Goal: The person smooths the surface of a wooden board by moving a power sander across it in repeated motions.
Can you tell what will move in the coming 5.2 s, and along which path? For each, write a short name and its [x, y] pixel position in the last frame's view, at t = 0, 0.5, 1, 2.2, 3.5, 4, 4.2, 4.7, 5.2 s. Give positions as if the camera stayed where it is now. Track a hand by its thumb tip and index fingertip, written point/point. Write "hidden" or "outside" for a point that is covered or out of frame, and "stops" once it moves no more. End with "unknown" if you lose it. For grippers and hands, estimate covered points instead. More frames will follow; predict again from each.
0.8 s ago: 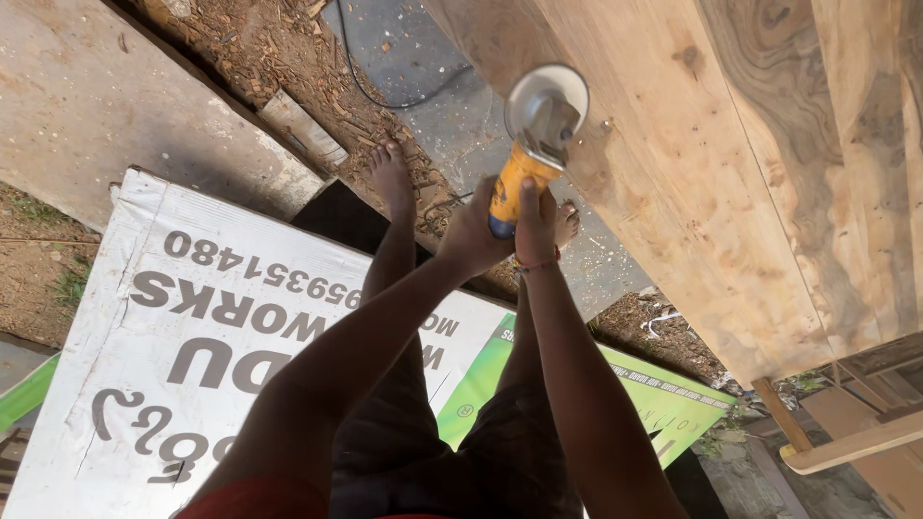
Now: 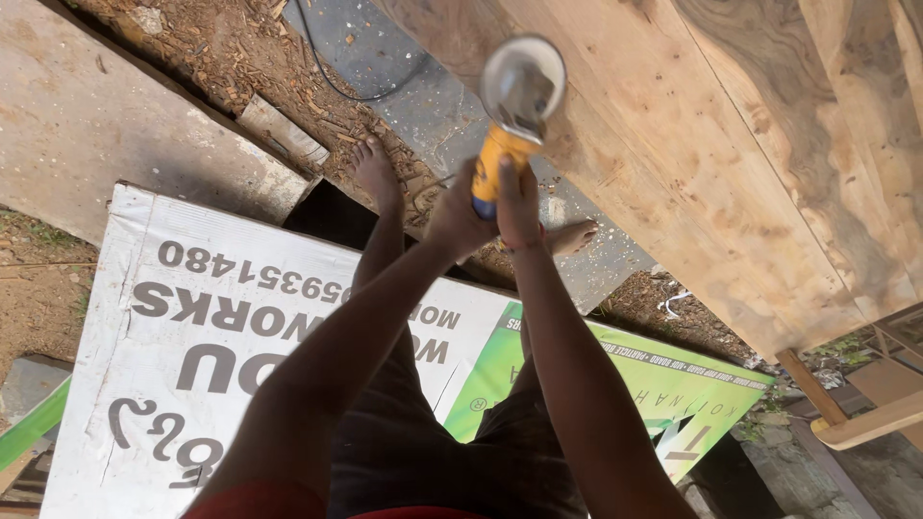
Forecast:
yellow angle grinder with sanding disc: [513, 127] [417, 21] [475, 119] [523, 135] [610, 210] [546, 157] [600, 215] [547, 133] [667, 266]
left hand: [511, 214]/[483, 156] [458, 136]/[409, 73] [504, 206]/[471, 161] [507, 224]/[483, 164] [587, 265]/[577, 215] [558, 238]/[543, 187] [592, 279]/[581, 235] [553, 210]/[547, 170] [643, 316]/[646, 273]
right hand: [508, 160]/[494, 155] [415, 54]/[412, 49] [471, 149]/[472, 150] [514, 168]/[498, 161] [588, 233]/[573, 219] [532, 188]/[526, 180] [583, 242]/[567, 230] [538, 165]/[530, 161] [650, 288]/[629, 269]

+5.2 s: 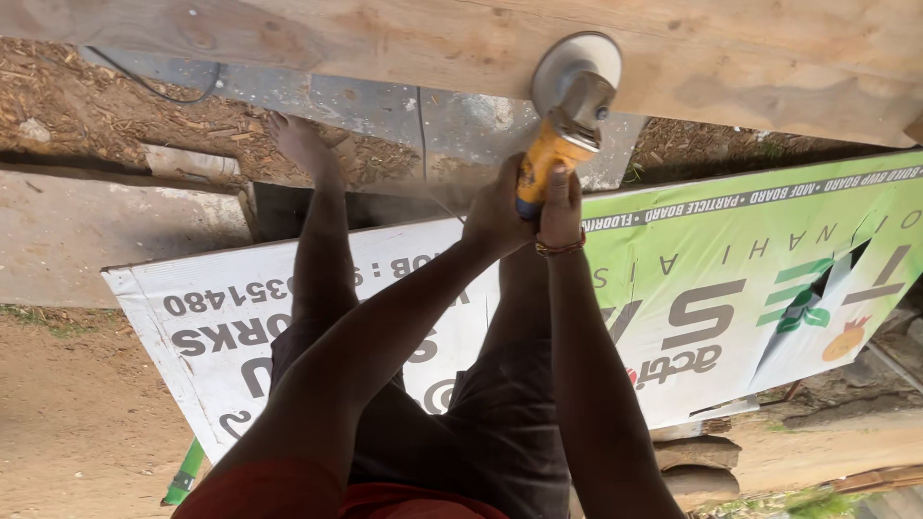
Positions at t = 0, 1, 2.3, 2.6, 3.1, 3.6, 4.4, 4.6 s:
yellow angle grinder with sanding disc: [568, 127] [688, 137] [872, 127] [838, 127] [853, 165] [786, 158] [773, 48] outside
left hand: [548, 214]/[525, 156] [662, 216]/[655, 159] [816, 201]/[820, 153] [783, 205]/[788, 151] [817, 213]/[834, 169] [743, 229]/[759, 180] [745, 108]/[757, 38] [678, 90]/[665, 12]
right hand: [565, 167]/[545, 152] [683, 167]/[659, 151] [868, 149]/[822, 140] [857, 155]/[814, 141] [868, 171]/[827, 157] [788, 184]/[755, 174] [812, 50]/[751, 40] [703, 5]/outside

